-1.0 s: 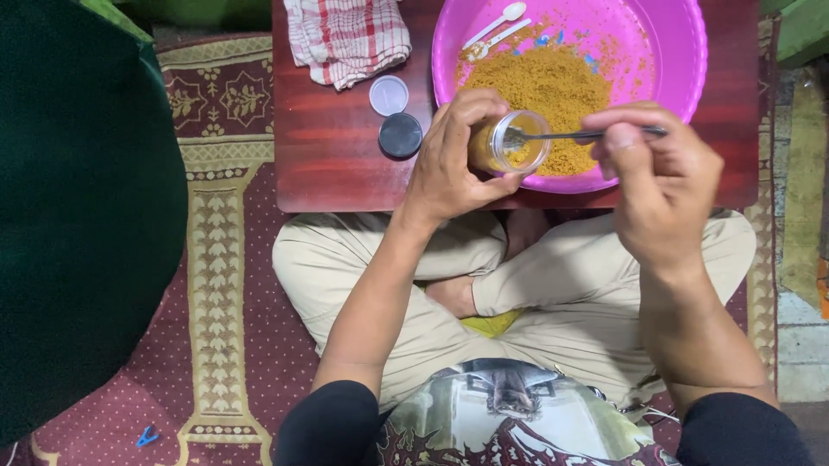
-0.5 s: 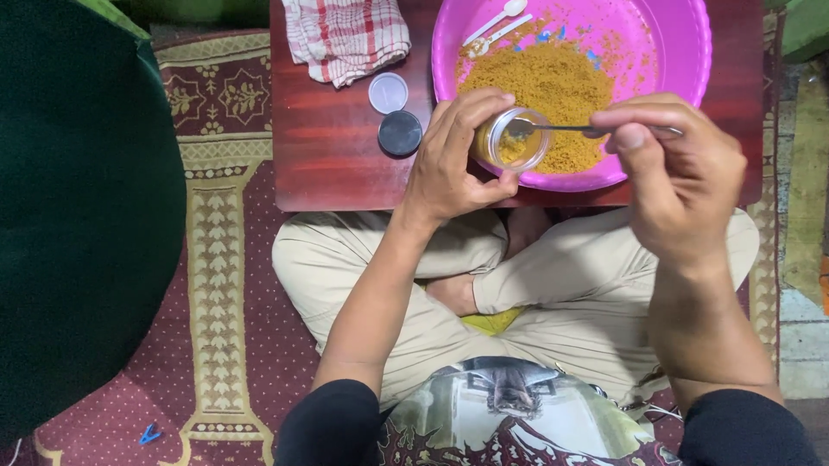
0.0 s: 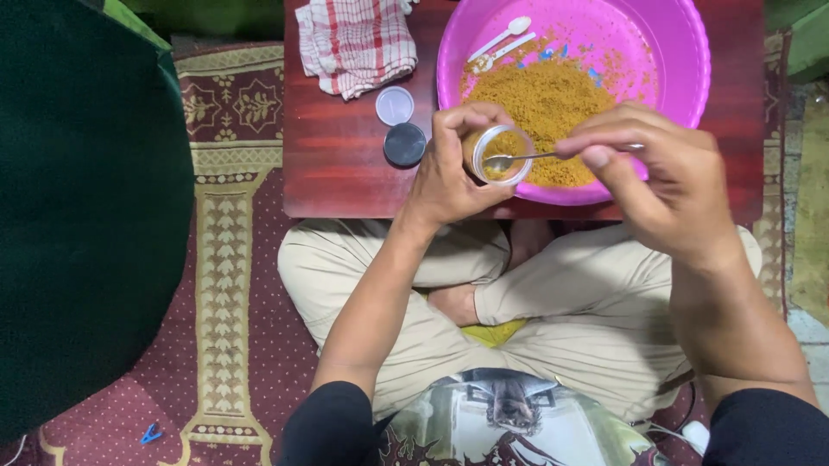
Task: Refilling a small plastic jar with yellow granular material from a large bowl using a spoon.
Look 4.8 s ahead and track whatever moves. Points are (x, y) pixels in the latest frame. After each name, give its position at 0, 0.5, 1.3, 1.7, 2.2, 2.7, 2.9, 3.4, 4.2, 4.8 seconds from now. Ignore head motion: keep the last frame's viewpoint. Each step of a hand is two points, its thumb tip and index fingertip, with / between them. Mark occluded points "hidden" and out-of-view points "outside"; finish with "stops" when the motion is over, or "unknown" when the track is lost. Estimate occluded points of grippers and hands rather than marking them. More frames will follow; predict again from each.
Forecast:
small clear plastic jar: (497, 153) (560, 71) (549, 103) (551, 98) (548, 101) (537, 114) (538, 113) (543, 108) (538, 103) (536, 98)
metal spoon: (560, 154) (642, 34) (632, 68) (643, 59) (620, 79) (614, 117) (624, 108) (629, 94) (620, 99) (613, 108)
left hand: (516, 185)/(480, 123) (556, 121)/(582, 26) (562, 143)/(563, 55) (571, 137)/(556, 50) (556, 144)/(571, 53) (547, 148)/(547, 63) (551, 142)/(545, 64) (554, 150)/(543, 60) (544, 137)/(543, 55) (537, 145)/(554, 49)
right hand: (585, 157)/(571, 151) (685, 13)/(663, 10) (668, 42)/(653, 31) (696, 22)/(679, 17) (640, 73)/(629, 67) (642, 114)/(636, 105) (651, 100)/(642, 92) (668, 82)/(657, 78) (654, 90)/(651, 86) (645, 107)/(651, 105)

